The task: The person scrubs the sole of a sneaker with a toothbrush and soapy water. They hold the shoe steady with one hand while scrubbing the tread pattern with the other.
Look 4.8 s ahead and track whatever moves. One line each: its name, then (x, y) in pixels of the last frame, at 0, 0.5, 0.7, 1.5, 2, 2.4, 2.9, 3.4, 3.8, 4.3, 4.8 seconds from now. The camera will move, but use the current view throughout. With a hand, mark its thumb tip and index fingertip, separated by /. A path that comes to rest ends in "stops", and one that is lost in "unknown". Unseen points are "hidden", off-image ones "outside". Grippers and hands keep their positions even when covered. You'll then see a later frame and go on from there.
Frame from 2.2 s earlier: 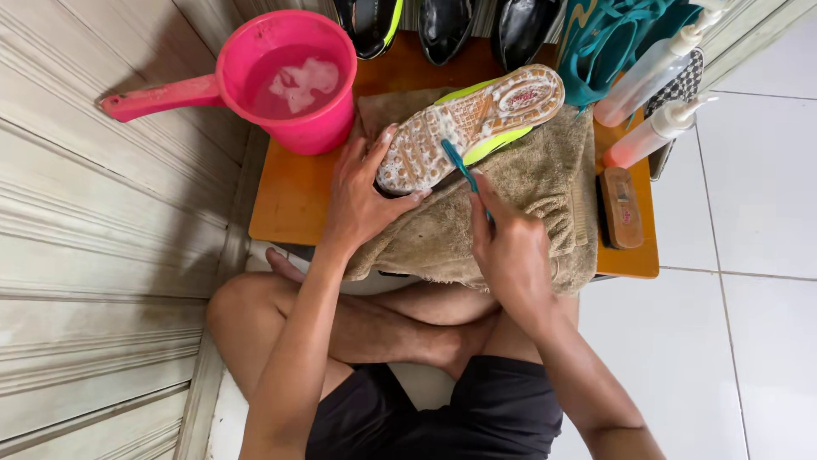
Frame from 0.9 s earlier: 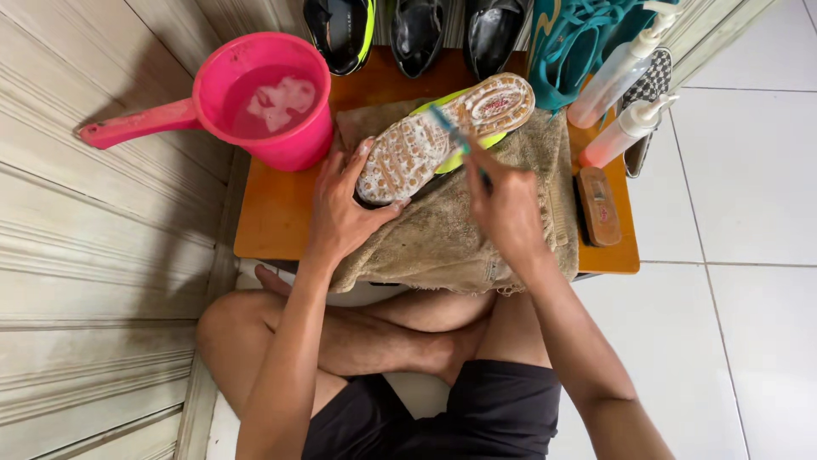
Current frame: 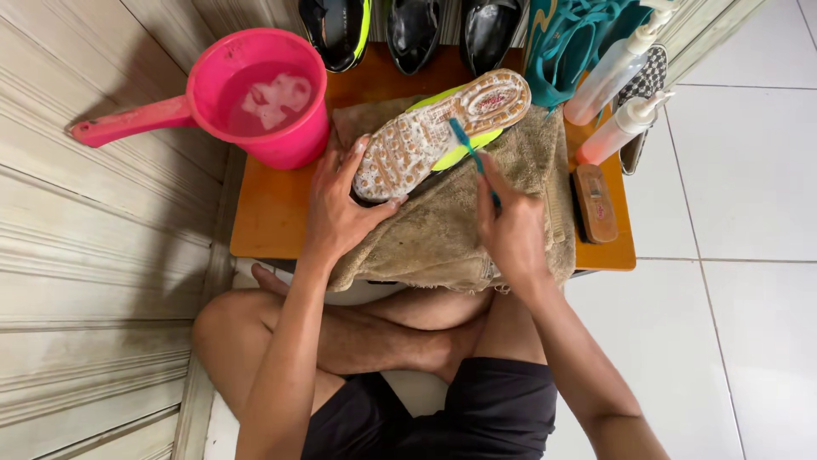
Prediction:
teal toothbrush: (474, 156) (484, 134) (481, 116) (508, 126) (508, 111) (528, 105) (546, 101) (546, 108) (542, 146) (543, 134) (527, 147)
right hand: (481, 180)/(478, 162) (493, 157)/(489, 138) (490, 140)/(484, 122) (517, 147)/(511, 133) (514, 130)/(504, 120) (536, 128)/(534, 110) (550, 123)/(548, 103) (551, 131)/(550, 110) (547, 168)/(547, 149) (551, 153)/(549, 134) (536, 167)/(532, 149)

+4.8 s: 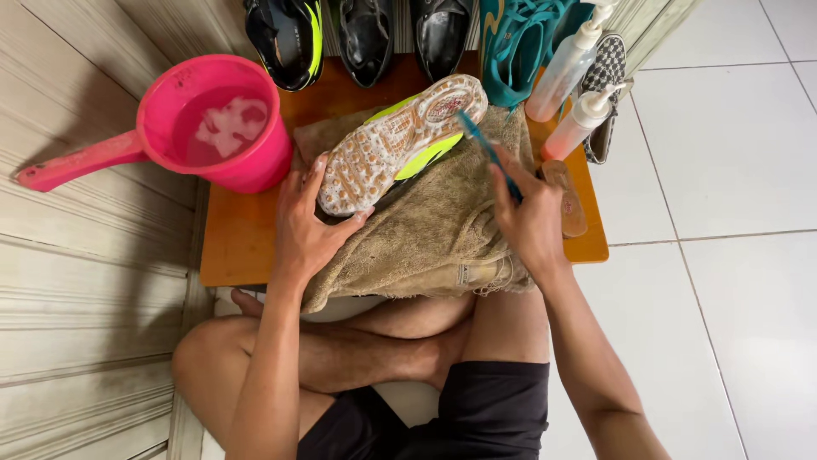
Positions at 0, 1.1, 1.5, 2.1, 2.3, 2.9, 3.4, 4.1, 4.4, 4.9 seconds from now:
teal toothbrush: (488, 149) (455, 148) (431, 167) (406, 140) (423, 124) (387, 150) (363, 171) (375, 199) (364, 204) (354, 221)
right hand: (498, 169)/(492, 150) (464, 170)/(459, 152) (438, 186)/(432, 169) (417, 161)/(413, 150) (432, 147)/(429, 130) (397, 173)/(393, 157) (376, 186)/(372, 171) (389, 217)/(385, 204) (377, 220)/(373, 204) (368, 236)/(360, 217)

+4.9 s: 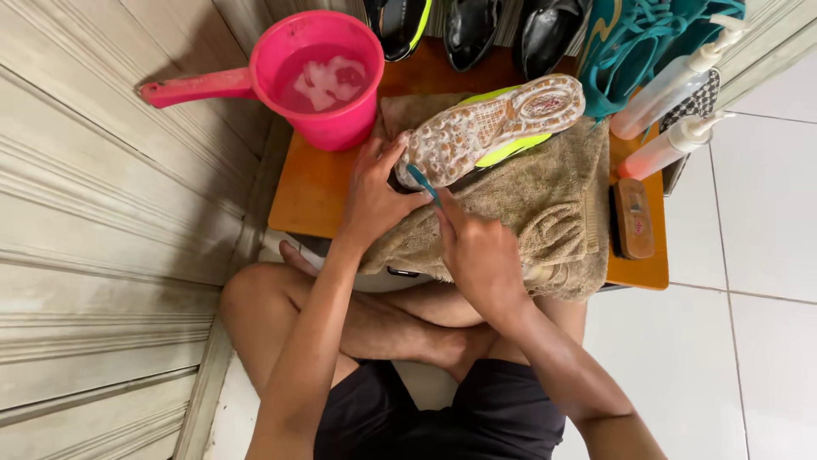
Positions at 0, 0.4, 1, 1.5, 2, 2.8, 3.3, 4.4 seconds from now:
teal toothbrush: (434, 194) (435, 199) (471, 179) (504, 171) (501, 149) (518, 133) (506, 136) (515, 132)
right hand: (445, 211)/(440, 192) (446, 215)/(441, 204) (480, 201)/(477, 186) (509, 194)/(507, 174) (508, 166)/(505, 151) (521, 159)/(521, 127) (509, 160)/(508, 129) (518, 158)/(516, 128)

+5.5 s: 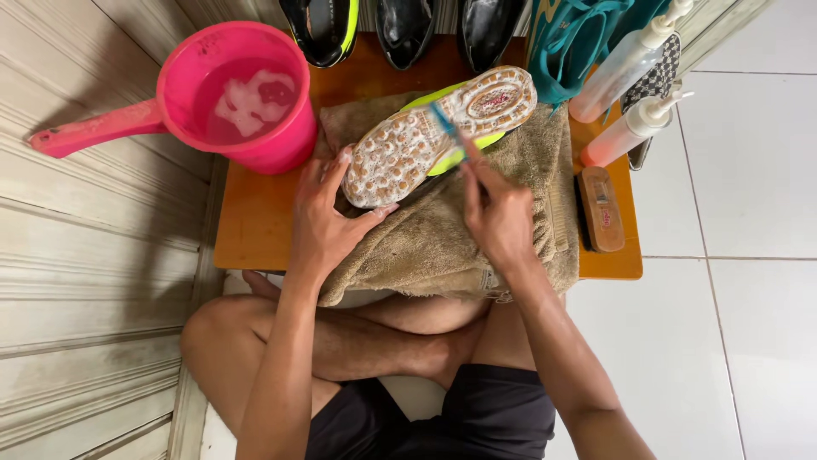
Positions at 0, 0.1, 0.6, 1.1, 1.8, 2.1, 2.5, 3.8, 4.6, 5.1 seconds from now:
teal toothbrush: (458, 139) (464, 136) (469, 132) (458, 140) (465, 135) (448, 145) (446, 147) (475, 131) (443, 153) (467, 137)
right hand: (465, 167)/(459, 133) (469, 166)/(464, 132) (479, 164)/(476, 130) (465, 169)/(459, 134) (472, 166)/(467, 132) (457, 174)/(449, 142) (454, 174)/(447, 142) (482, 163)/(477, 132) (453, 178)/(446, 149) (474, 165)/(473, 131)

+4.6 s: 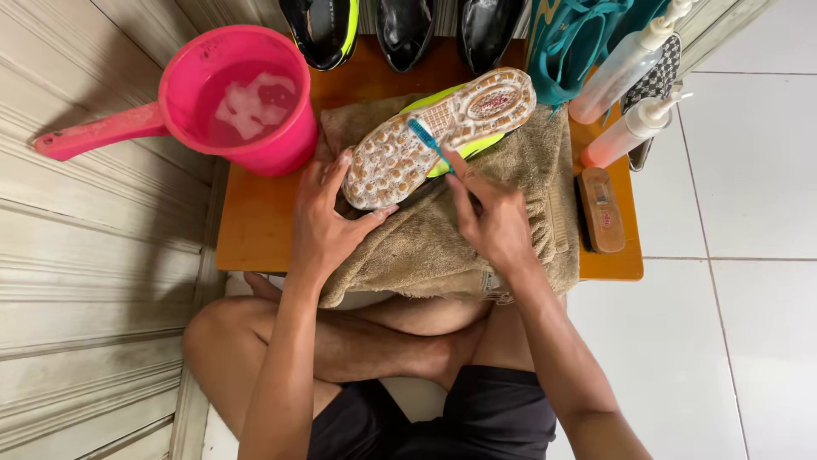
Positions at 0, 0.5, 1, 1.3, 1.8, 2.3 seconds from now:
teal toothbrush: (443, 155) (467, 138) (467, 138) (484, 128) (493, 141) (507, 140)
left hand: (390, 213)/(351, 153) (389, 213)/(352, 153) (389, 213)/(352, 152) (391, 211)/(352, 152) (390, 212)/(351, 151) (408, 208)/(366, 130)
right hand: (453, 180)/(446, 150) (474, 166)/(472, 132) (475, 161)/(471, 131) (493, 152)/(486, 125) (499, 168)/(494, 140) (511, 168)/(505, 144)

